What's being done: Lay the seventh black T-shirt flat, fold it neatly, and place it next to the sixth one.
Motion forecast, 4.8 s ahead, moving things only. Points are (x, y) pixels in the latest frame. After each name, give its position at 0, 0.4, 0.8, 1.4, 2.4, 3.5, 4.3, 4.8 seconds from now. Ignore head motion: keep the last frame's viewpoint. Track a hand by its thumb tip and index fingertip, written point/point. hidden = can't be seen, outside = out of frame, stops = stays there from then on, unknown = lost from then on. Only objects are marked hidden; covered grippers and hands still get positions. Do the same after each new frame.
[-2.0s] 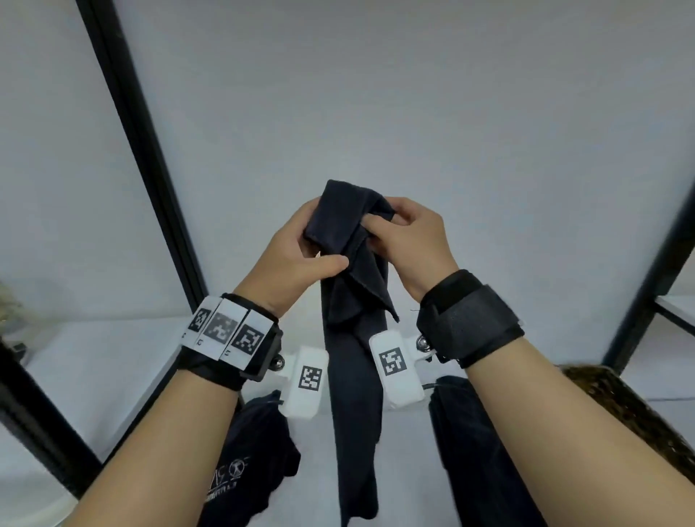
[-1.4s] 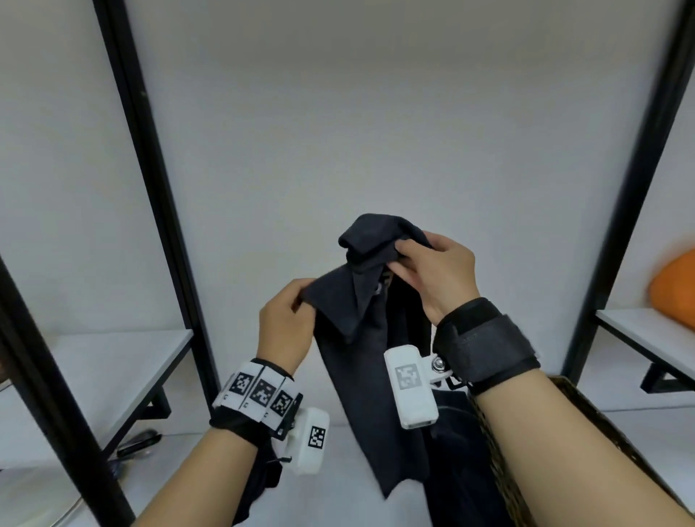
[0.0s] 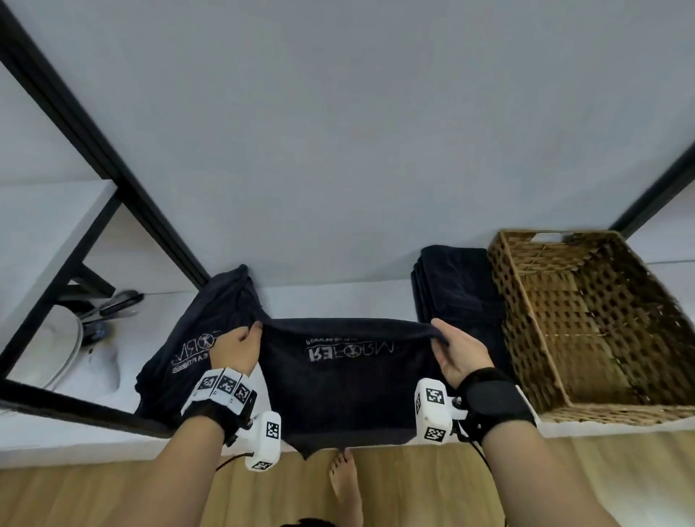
black cloth with white logo: (347, 382) (339, 362) (339, 362) (339, 359) (342, 360) (341, 345) (341, 349) (338, 357)
left hand: (254, 320)/(254, 350) (266, 327)/(271, 325) (279, 317)/(279, 325) (280, 322)/(280, 328) (311, 405)/(321, 348) (307, 365)/(302, 358) (279, 440)/(276, 443) (262, 398)/(260, 401)
right hand: (429, 324)/(429, 322) (407, 320)/(404, 311) (396, 318)/(409, 309) (383, 319)/(381, 306) (367, 385)/(373, 344) (398, 425)/(403, 438) (397, 425)/(409, 429) (404, 384)/(412, 386)

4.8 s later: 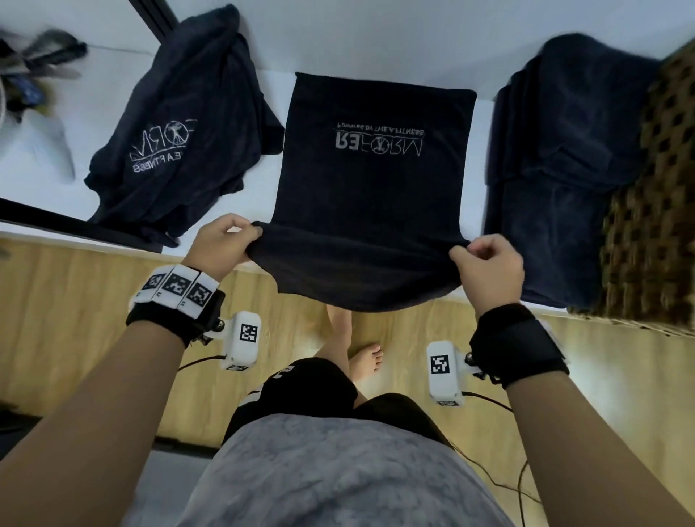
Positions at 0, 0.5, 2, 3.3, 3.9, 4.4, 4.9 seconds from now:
black cloth with white logo: (371, 196) (372, 189) (372, 203) (381, 156) (378, 144) (377, 150) (381, 141)
left hand: (260, 229)/(256, 233) (281, 144)/(287, 137) (283, 283)/(276, 281) (265, 153)/(256, 171) (289, 71)/(291, 76) (314, 87)/(311, 84) (322, 88)/(319, 84)
right hand: (456, 250)/(466, 254) (463, 169)/(472, 156) (420, 309)/(420, 308) (481, 162)/(484, 159) (475, 83)/(472, 88) (450, 99)/(455, 101) (469, 89)/(468, 93)

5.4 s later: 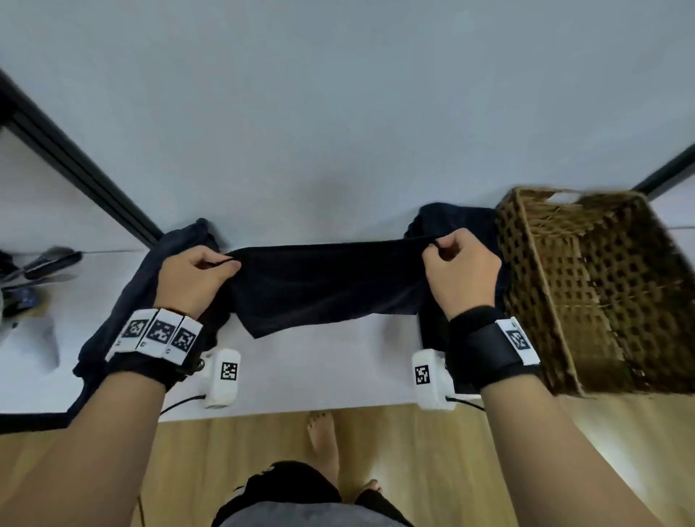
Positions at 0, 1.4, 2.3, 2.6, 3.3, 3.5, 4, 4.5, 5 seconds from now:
black cloth with white logo: (331, 283) (319, 249) (323, 329) (320, 321) (322, 321) (321, 320) (325, 319) (332, 334) (331, 323)
left hand: (239, 262)/(234, 263) (161, 193)/(161, 191) (234, 370)/(243, 376) (239, 342)/(241, 350) (287, 297)/(281, 272) (287, 294)/(284, 266) (291, 323)/(295, 296) (293, 351)/(287, 343) (276, 318)/(270, 313)
right hand: (432, 246)/(434, 251) (449, 191)/(450, 185) (413, 354)/(412, 357) (406, 331)/(404, 333) (355, 305)/(371, 275) (356, 302)/(368, 269) (374, 314)/(376, 286) (377, 350)/(377, 336) (386, 308)/(391, 299)

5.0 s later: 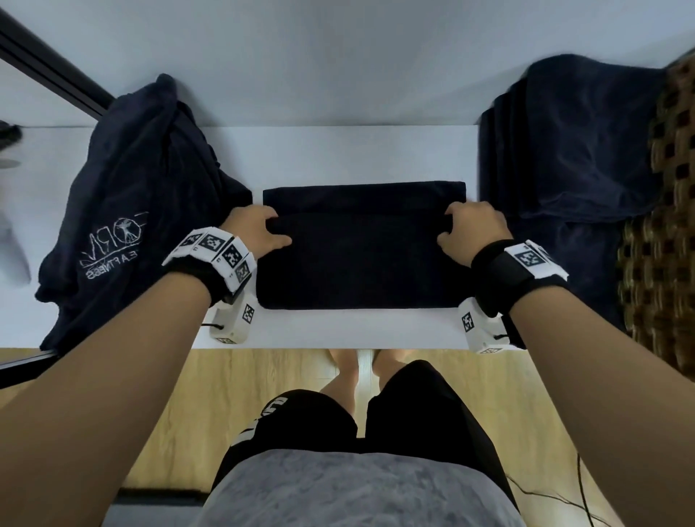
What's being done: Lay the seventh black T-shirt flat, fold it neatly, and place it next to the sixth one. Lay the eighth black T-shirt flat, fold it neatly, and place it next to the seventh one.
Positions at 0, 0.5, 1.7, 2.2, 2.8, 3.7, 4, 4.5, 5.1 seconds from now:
black cloth with white logo: (364, 247) (360, 234) (341, 270) (340, 275) (358, 278) (672, 306) (673, 306) (626, 290) (613, 296)
left hand: (290, 237)/(282, 229) (274, 215)/(256, 209) (283, 255)/(273, 230) (353, 292)/(361, 265) (329, 277)/(305, 266) (574, 282)/(531, 253) (583, 289)/(547, 220) (544, 274)/(522, 221) (195, 252)/(190, 241)
right hand: (442, 231)/(448, 217) (453, 205)/(468, 182) (388, 274)/(404, 227) (350, 256)/(354, 273) (383, 267)/(409, 263) (639, 291)/(670, 263) (625, 303)/(657, 258) (586, 296)/(613, 261) (316, 240)/(312, 230)

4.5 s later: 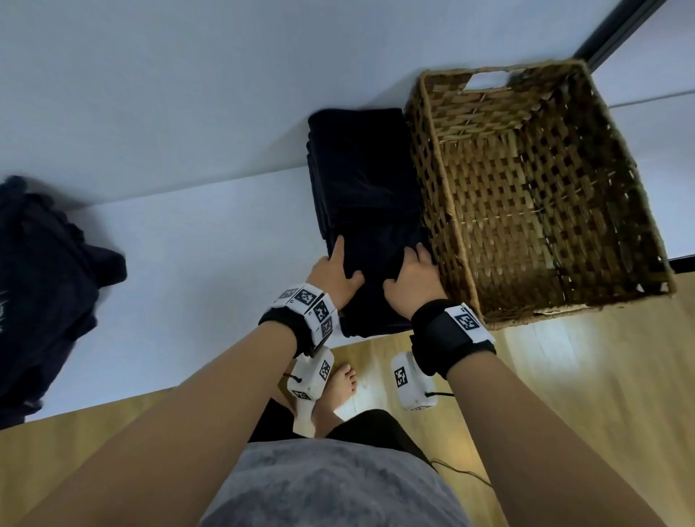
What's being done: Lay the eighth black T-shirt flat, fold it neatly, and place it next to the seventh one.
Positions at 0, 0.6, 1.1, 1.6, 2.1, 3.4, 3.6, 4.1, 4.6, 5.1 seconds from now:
black cloth with white logo: (377, 266) (393, 274) stops
black cloth with white logo: (46, 293) (61, 289) (77, 283) (44, 244) outside (262, 260) (251, 262) (258, 306) stops
left hand: (361, 269)/(340, 232) (57, 315)/(54, 307) (7, 324)/(2, 326) outside unknown
right hand: (391, 279)/(410, 247) (144, 280)/(148, 274) (89, 284)/(89, 281) outside unknown

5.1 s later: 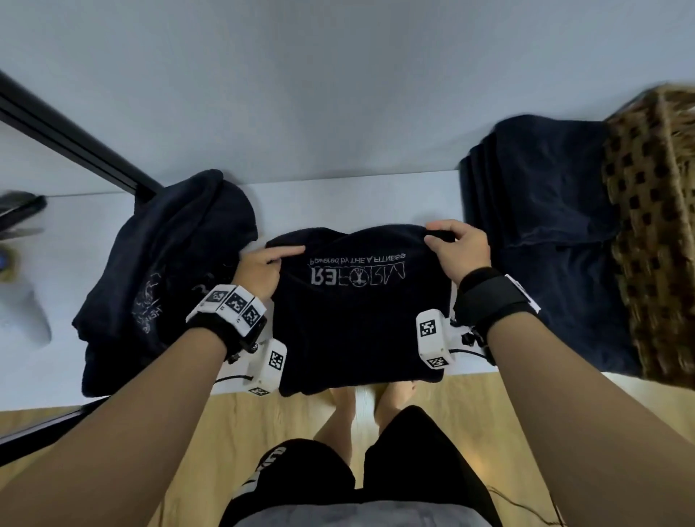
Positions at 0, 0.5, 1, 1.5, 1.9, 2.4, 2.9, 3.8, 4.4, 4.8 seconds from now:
black cloth with white logo: (358, 306) (357, 301) (360, 304) (357, 305) (356, 294) (350, 277) (355, 273) (357, 291) (365, 325) (370, 329)
left hand: (278, 260)/(301, 242) (289, 278)/(273, 235) (282, 261)/(271, 240) (294, 276)/(272, 239) (323, 340)/(309, 265) (316, 295)/(303, 227) (308, 299)/(312, 291) (295, 385)/(284, 382) (273, 399)/(251, 423) (241, 351)/(236, 347)
right hand: (426, 237)/(425, 230) (430, 259)/(435, 229) (430, 267)/(442, 236) (385, 338)/(403, 271) (383, 320)/(401, 252) (388, 265)/(402, 216) (435, 399)/(434, 400) (430, 372)/(434, 372) (461, 381)/(477, 397) (483, 317)/(481, 312)

